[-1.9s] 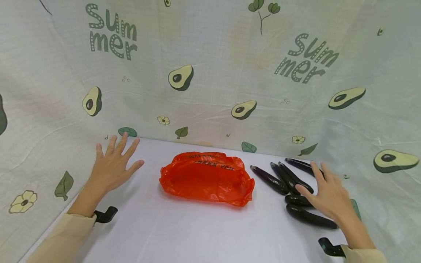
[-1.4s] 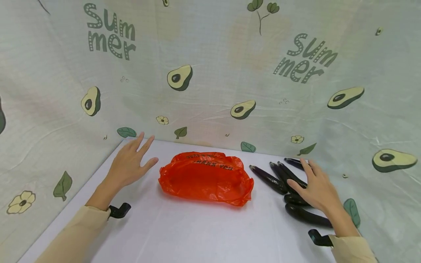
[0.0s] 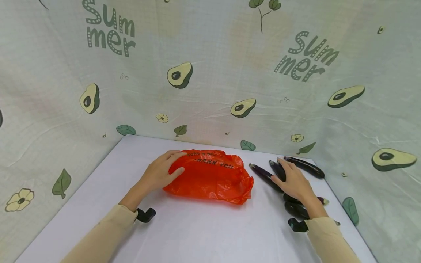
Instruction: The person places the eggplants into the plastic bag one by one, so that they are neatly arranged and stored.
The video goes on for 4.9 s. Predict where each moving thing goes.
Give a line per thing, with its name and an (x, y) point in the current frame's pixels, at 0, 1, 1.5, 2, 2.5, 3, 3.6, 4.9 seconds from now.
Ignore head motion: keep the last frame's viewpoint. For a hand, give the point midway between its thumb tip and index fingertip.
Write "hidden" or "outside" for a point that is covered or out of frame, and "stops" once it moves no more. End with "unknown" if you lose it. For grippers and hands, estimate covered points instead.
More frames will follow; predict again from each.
red plastic bag: (207, 177) (210, 177) (210, 177) (211, 177) (210, 176) (211, 176) (211, 177) (215, 173)
right hand: (278, 170) (276, 177) (276, 181) (276, 183) (275, 184) (273, 184) (274, 184) (281, 182)

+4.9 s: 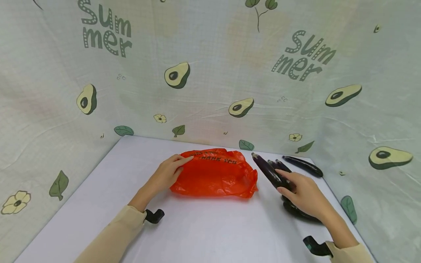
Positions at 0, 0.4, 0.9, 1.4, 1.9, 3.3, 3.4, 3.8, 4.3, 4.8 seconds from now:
dark purple eggplant: (271, 173) (266, 181) (259, 184) (255, 183) (251, 178) (241, 173) stops
right hand: (280, 182) (276, 191) (269, 194) (262, 192) (257, 185) (246, 179) stops

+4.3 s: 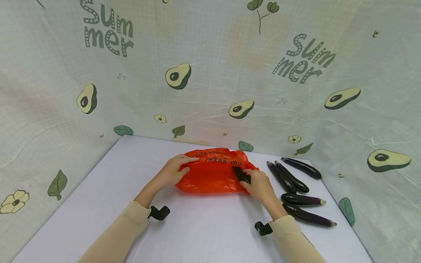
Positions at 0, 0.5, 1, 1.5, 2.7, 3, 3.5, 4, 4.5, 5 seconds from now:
right hand: (244, 178) (245, 180) (245, 181) (248, 183) (269, 174) (281, 173) (289, 178) (289, 181) (288, 183) (286, 183)

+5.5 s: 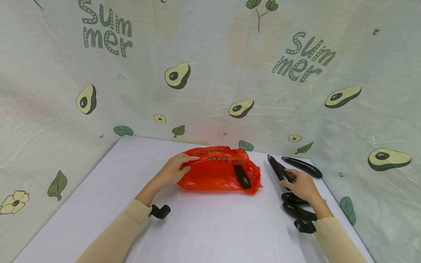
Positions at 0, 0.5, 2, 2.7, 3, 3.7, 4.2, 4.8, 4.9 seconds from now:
dark purple eggplant: (280, 172) (283, 174) (270, 185) (257, 180) (252, 177) (243, 175) (240, 173) (237, 173) (236, 172)
right hand: (286, 179) (289, 182) (274, 192) (261, 188) (257, 185) (248, 182) (245, 180) (241, 179) (240, 179)

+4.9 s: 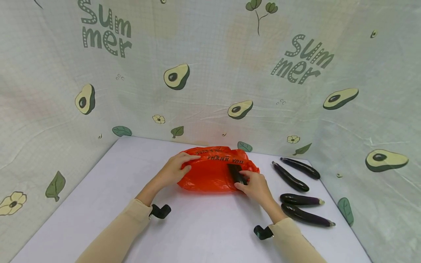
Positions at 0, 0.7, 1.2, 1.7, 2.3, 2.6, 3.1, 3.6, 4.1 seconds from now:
right hand: (239, 180) (235, 181) (235, 183) (235, 183) (235, 181) (236, 181) (238, 180) (254, 175) (279, 169)

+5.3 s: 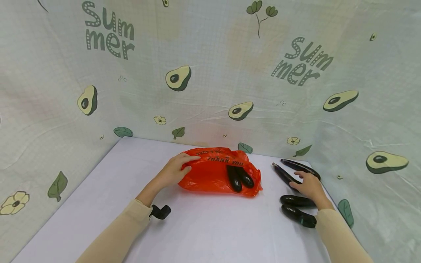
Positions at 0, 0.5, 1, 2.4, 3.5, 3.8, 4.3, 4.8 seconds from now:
dark purple eggplant: (289, 178) (289, 178) (289, 179) (287, 172) (277, 171) (272, 173) (263, 180) (257, 188)
right hand: (297, 181) (297, 182) (299, 184) (295, 179) (285, 181) (281, 183) (274, 188) (266, 197)

